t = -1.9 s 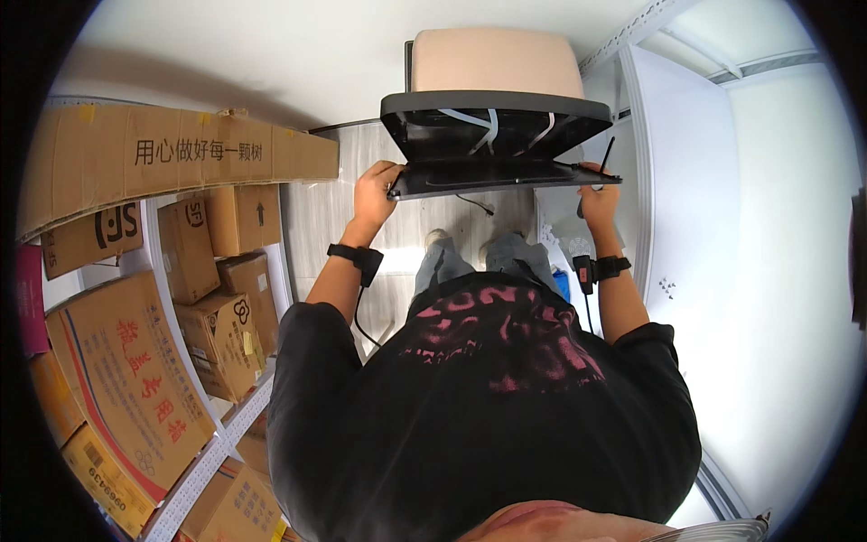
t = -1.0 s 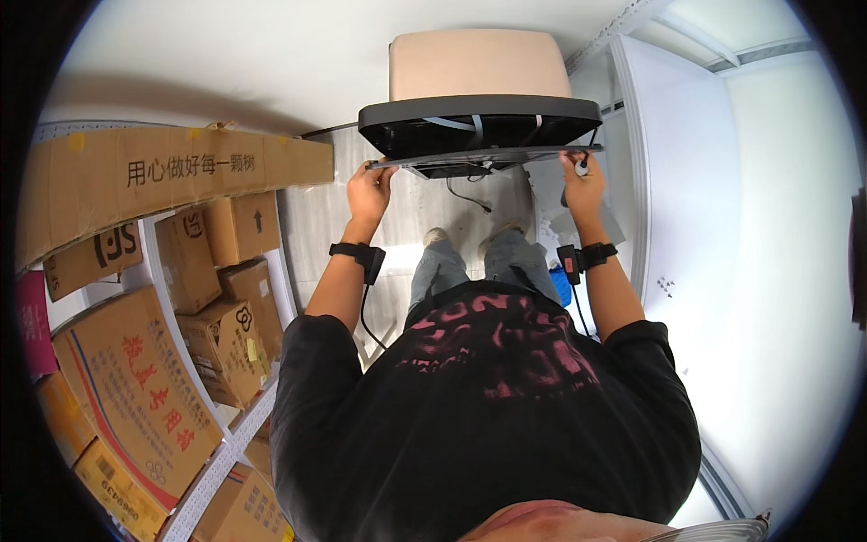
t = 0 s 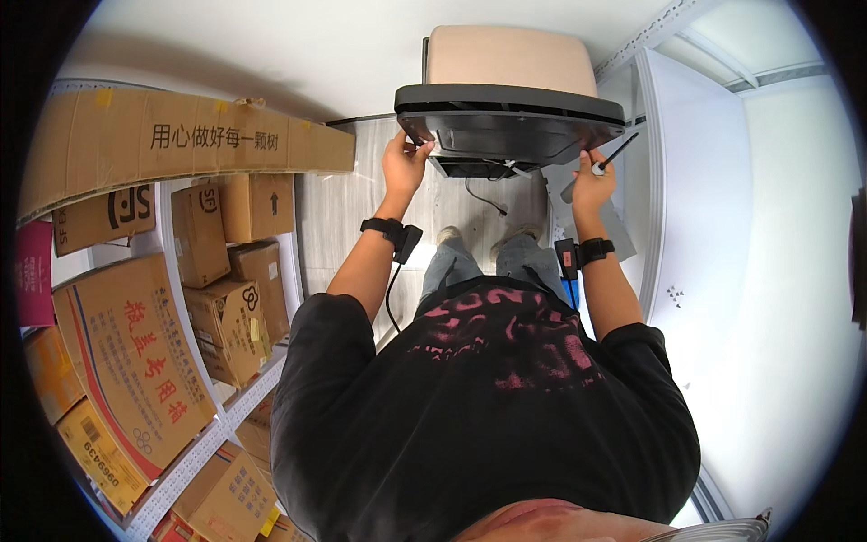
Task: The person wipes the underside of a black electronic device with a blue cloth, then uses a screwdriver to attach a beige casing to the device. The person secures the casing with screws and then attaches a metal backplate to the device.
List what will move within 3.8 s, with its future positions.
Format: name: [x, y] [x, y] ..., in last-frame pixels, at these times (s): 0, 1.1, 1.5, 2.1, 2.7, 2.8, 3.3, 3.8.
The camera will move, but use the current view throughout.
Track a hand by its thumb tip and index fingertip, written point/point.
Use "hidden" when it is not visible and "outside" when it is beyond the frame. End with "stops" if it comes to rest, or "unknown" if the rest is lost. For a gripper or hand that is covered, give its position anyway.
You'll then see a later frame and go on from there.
gray-handled screwdriver: [595, 168] [618, 134] [615, 138] [612, 139] [627, 181] [635, 198] [647, 359] [655, 362]
left hand: [432, 147]/[414, 133] [430, 138]/[412, 122] [430, 109]/[422, 77] [433, 111]/[422, 81] [437, 112]/[428, 76] [437, 108]/[427, 72] [612, 201]/[618, 197] [660, 271]/[667, 271]
right hand: [583, 152]/[591, 151] [590, 123]/[607, 106] [588, 123]/[602, 109] [586, 127]/[604, 110] [614, 158]/[617, 157] [628, 176]/[626, 177] [636, 359]/[654, 348] [650, 372]/[659, 359]

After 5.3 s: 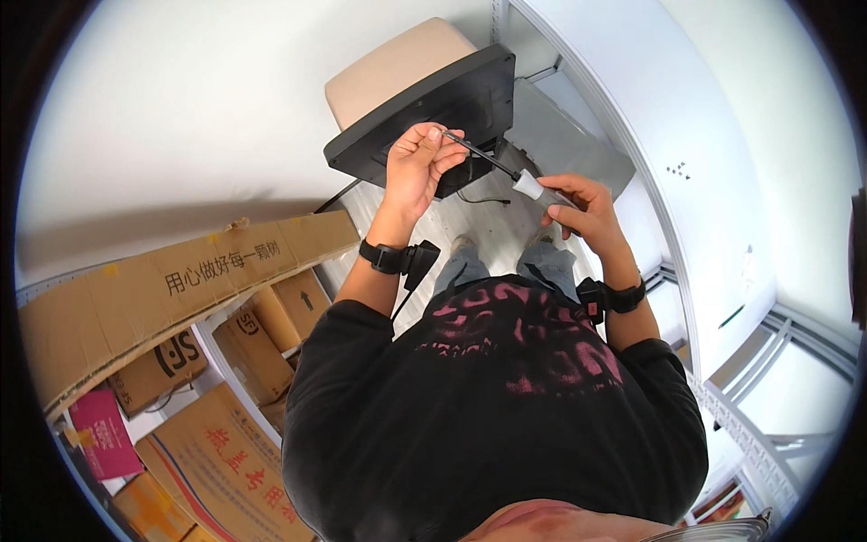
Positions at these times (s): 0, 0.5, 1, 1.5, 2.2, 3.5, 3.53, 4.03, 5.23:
gray-handled screwdriver: [526, 184] [504, 183] [483, 167] [473, 161] [469, 158] stops
small dark screw: [442, 131] [436, 132] [427, 109] [421, 103] stops
left hand: [432, 128]/[446, 130] [428, 128]/[439, 130] [432, 129]/[445, 123] [405, 115]/[402, 88] [408, 113]/[407, 89] unknown
right hand: [553, 209]/[541, 183] [527, 211]/[530, 186] [505, 188]/[508, 175] [494, 184]/[496, 175] [481, 199]/[503, 168] [488, 191]/[524, 174] [488, 190]/[523, 174] [490, 193]/[522, 175] [487, 189]/[507, 173]

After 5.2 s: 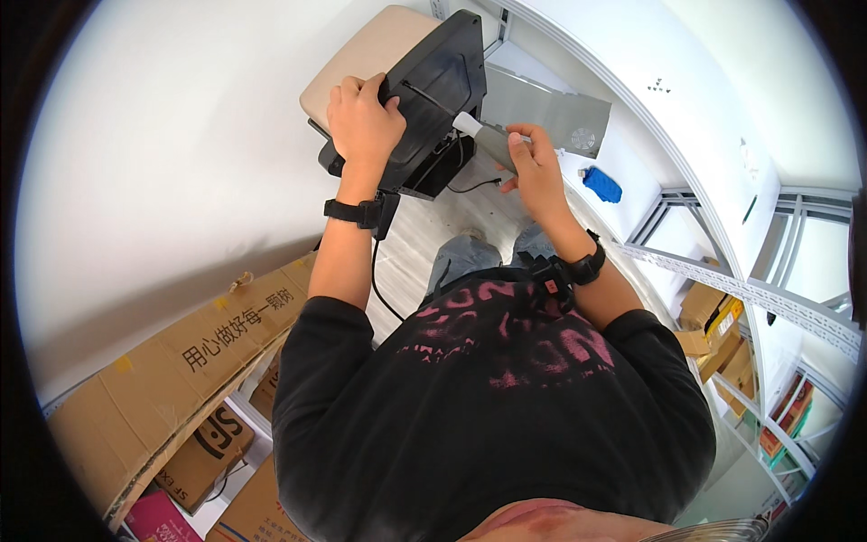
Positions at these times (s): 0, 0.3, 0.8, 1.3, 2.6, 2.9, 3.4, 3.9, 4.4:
gray-handled screwdriver: [466, 123] [467, 126] [469, 122] [515, 136] [682, 134] [660, 110] [609, 91] [548, 87] [532, 72]
small dark screw: hidden hidden hidden hidden [631, 76] [598, 58] [530, 66] [479, 42] [471, 27]
left hand: [391, 101]/[383, 77] [393, 100]/[385, 77] [391, 101]/[383, 79] [390, 102]/[378, 77] [629, 70]/[628, 75] [590, 53]/[599, 59] [521, 62]/[528, 65] [485, 57]/[494, 58] [455, 33]/[444, 13]
right hand: [497, 149]/[510, 131] [497, 150]/[505, 135] [493, 143]/[506, 129] [541, 160]/[537, 146] [696, 160]/[692, 146] [679, 135]/[672, 119] [633, 118]/[630, 94] [575, 105]/[568, 95] [558, 92]/[552, 84]

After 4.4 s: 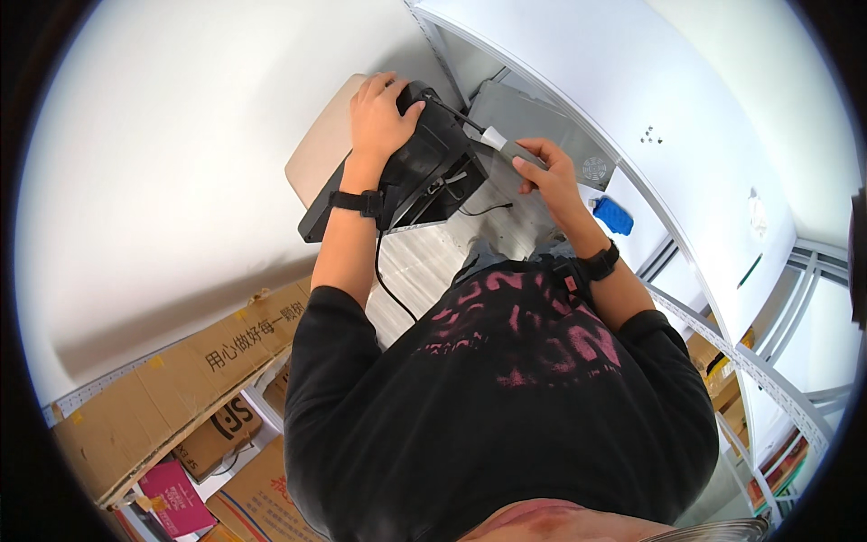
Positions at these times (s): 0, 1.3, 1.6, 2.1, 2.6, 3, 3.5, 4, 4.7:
gray-handled screwdriver: [493, 138] [486, 129] [484, 127] [488, 123] [484, 127] [483, 127] [520, 139] [667, 181] [677, 189]
right hand: [516, 160]/[516, 147] [523, 148]/[543, 131] [517, 148]/[541, 128] [519, 154]/[545, 130] [519, 150]/[547, 126] [522, 147]/[542, 129] [572, 153]/[554, 154] [682, 217]/[669, 207] [687, 226]/[686, 201]

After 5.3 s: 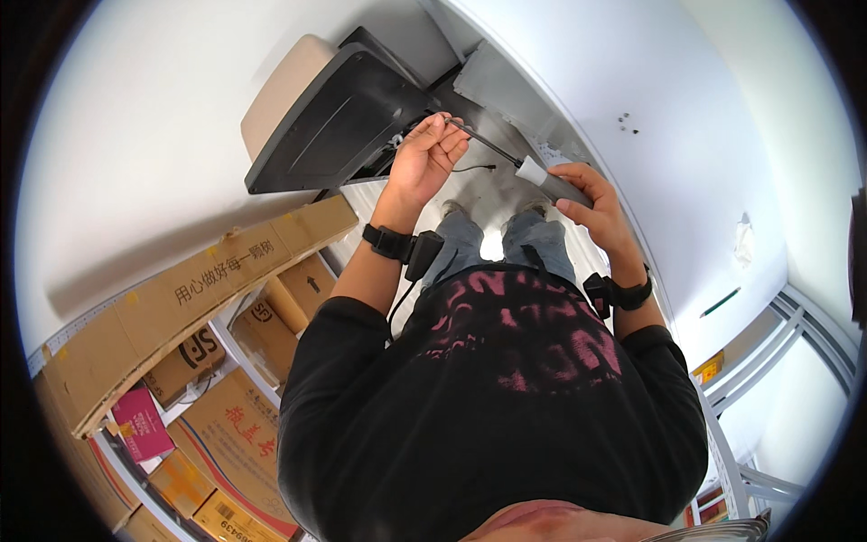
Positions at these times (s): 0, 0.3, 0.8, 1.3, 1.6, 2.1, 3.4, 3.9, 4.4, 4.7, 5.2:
gray-handled screwdriver: [530, 171] [470, 194] [349, 239] [331, 233] [319, 229] [309, 218] [300, 218] [301, 215] [284, 228] [278, 229] [290, 218]
small dark screw: [446, 118] [392, 148] [313, 197] [298, 195] [273, 193] [264, 182] [260, 189] [261, 188] [248, 203] [243, 205] [252, 193]
left hand: [432, 117]/[445, 117] [380, 147]/[390, 146] [305, 196]/[313, 195] [290, 193]/[298, 192] [275, 188]/[282, 184] [277, 182]/[284, 172] [283, 172]/[265, 160] stops
right hand: [560, 204]/[552, 173] [500, 226]/[493, 194] [375, 266]/[362, 244] [351, 257]/[349, 239] [334, 252]/[340, 234] [323, 242]/[330, 224] [319, 246]/[336, 223] [320, 247]/[341, 219] [304, 254]/[318, 233] [299, 255]/[311, 234] [308, 251]/[326, 222]

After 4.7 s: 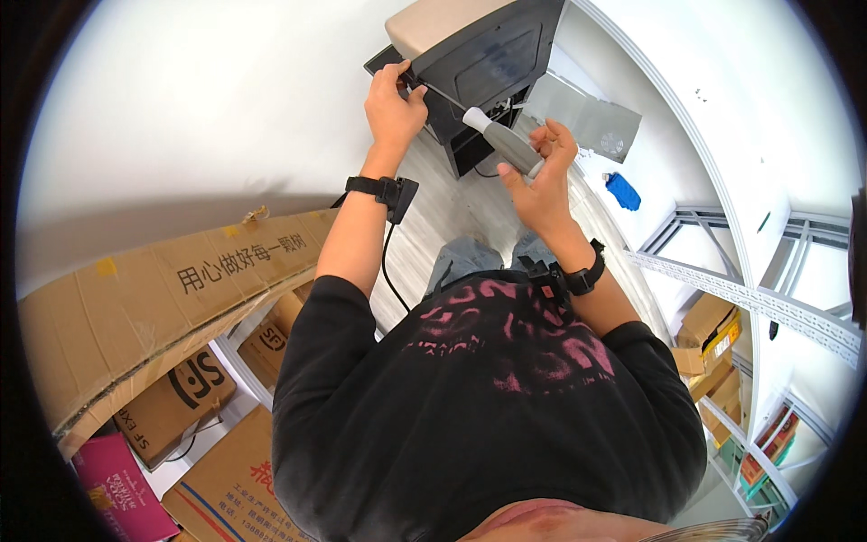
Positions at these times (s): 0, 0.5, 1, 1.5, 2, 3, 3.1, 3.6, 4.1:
gray-handled screwdriver: [475, 119] [474, 119] [477, 122] [464, 131] [482, 140] [716, 146] [719, 166] [727, 154] [708, 137]
left hand: [421, 90]/[409, 68] [418, 89]/[406, 66] [419, 90]/[407, 67] [417, 92]/[407, 68] [418, 98]/[410, 72] [796, 174]/[820, 174] [794, 152]/[813, 146] [683, 96]/[688, 91] [671, 61]/[673, 65]
right hand: [504, 155]/[544, 121] [499, 161]/[532, 125] [506, 150]/[528, 125] [497, 152]/[498, 144] [512, 177]/[517, 152] [719, 194]/[712, 178] [723, 194]/[716, 178] [732, 180]/[726, 161] [719, 165]/[715, 143]

